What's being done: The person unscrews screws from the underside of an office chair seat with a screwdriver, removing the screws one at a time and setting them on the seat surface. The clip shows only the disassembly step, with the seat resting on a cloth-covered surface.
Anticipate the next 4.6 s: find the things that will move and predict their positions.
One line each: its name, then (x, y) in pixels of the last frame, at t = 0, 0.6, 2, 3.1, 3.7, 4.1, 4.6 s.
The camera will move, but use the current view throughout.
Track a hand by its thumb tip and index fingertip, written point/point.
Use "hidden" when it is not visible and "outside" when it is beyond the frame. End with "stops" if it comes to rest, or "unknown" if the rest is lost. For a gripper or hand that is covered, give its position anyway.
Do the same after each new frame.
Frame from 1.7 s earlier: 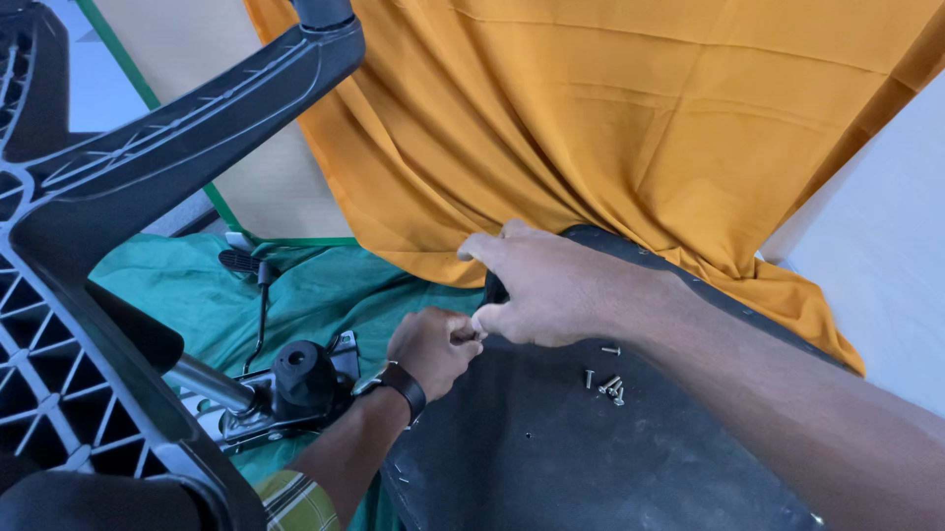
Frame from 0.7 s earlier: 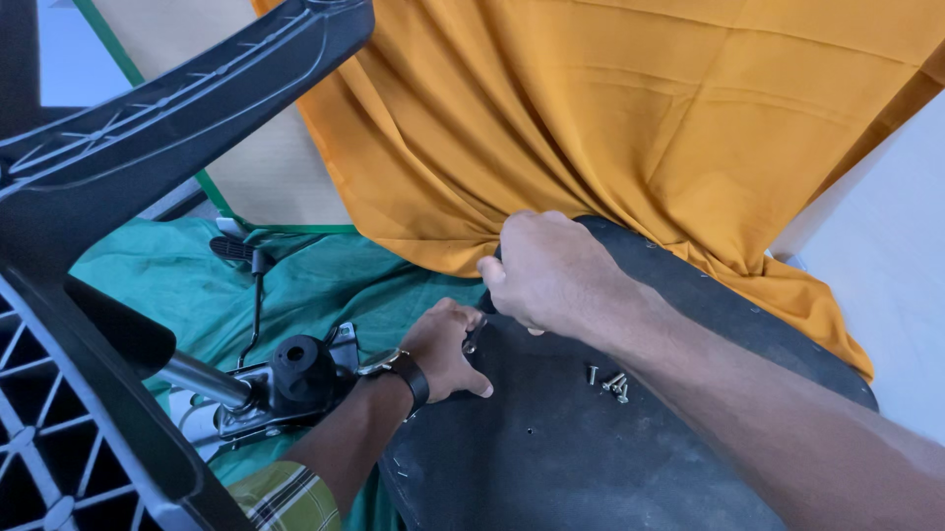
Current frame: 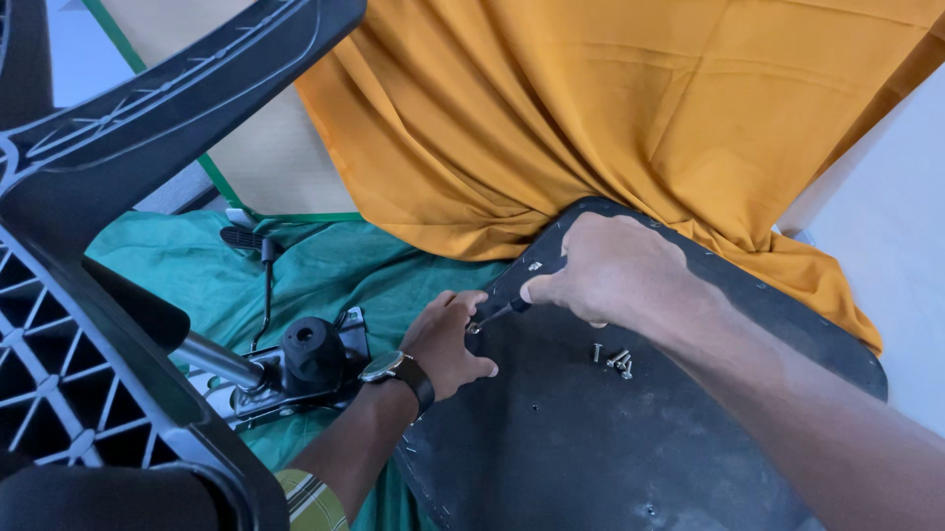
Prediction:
black-handled screwdriver: (515, 305) (581, 347) (662, 290) (703, 283) (759, 309) (754, 318) (746, 323)
black chair seat: (628, 401) (628, 401) (622, 399) (622, 393) (644, 383) (642, 384) (635, 395)
left hand: (493, 369)/(482, 296) (493, 375)/(471, 328) (500, 423)/(428, 370) (466, 393)/(350, 393) (487, 335)/(390, 311) (485, 338)/(391, 305) (475, 361)/(369, 390)
right hand: (531, 297)/(587, 305) (602, 366)/(623, 364) (658, 313)/(687, 292) (695, 303)/(723, 312) (745, 328)/(776, 345) (743, 338)/(773, 354) (733, 349)/(761, 363)

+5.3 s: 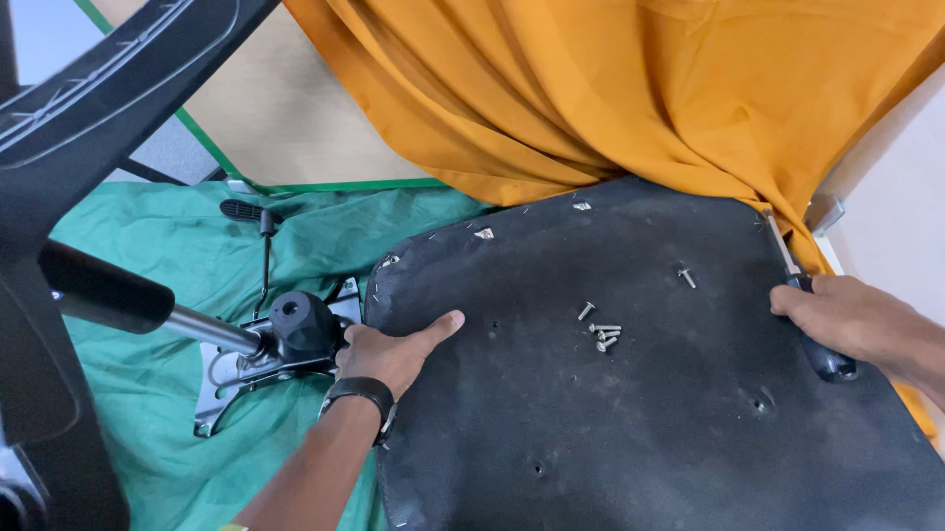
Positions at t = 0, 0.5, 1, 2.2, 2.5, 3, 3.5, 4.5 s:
black-handled screwdriver: (794, 276) (828, 295) (818, 308) (687, 296) (681, 294) (675, 294) (667, 302) (725, 239)
left hand: (459, 320)/(349, 338) (491, 308)/(385, 316) (491, 311)/(399, 319) (522, 363)/(461, 274) (527, 363)/(463, 273) (527, 363)/(463, 271) (583, 381)/(559, 313) (602, 320)/(613, 286)
right hand: (778, 309)/(820, 321) (804, 321)/(841, 345) (798, 332)/(836, 358) (674, 316)/(713, 298) (671, 313)/(705, 296) (670, 315)/(703, 300) (661, 326)/(694, 321) (712, 282)/(725, 279)

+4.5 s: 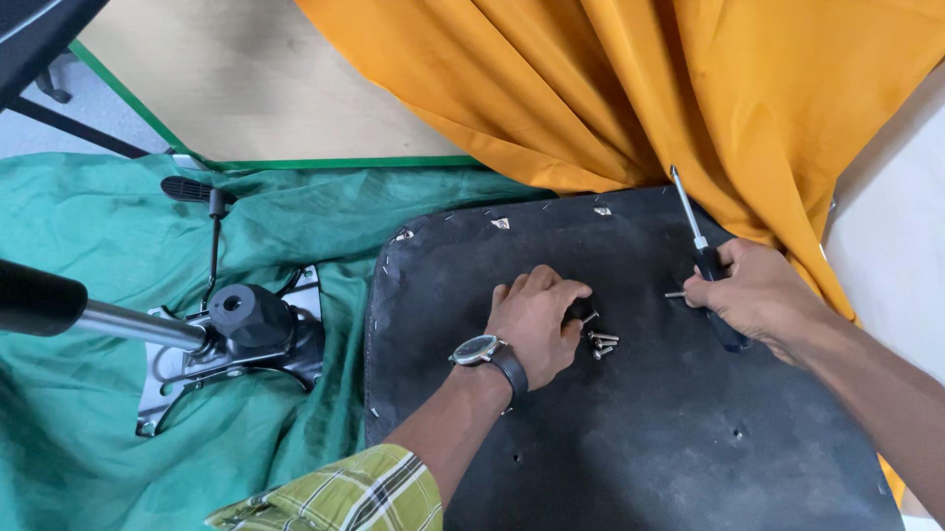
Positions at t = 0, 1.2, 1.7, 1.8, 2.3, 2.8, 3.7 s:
black-handled screwdriver: (703, 248) (573, 270) (519, 257) (519, 249) (498, 253) (495, 250) (483, 253)
silver screw: (675, 295) (575, 298) (517, 282) (490, 276) (422, 243) (416, 231) hidden
left hand: (572, 328)/(585, 292) (566, 299)/(571, 294) (513, 283)/(518, 280) (488, 281)/(487, 286) (421, 250)/(418, 247) (415, 238)/(412, 232) (443, 237)/(423, 240)
right hand: (686, 292)/(700, 288) (578, 305)/(588, 290) (510, 288)/(522, 274) (514, 278)/(532, 274) (519, 290)/(528, 260) (516, 285)/(527, 258) (507, 288)/(513, 261)

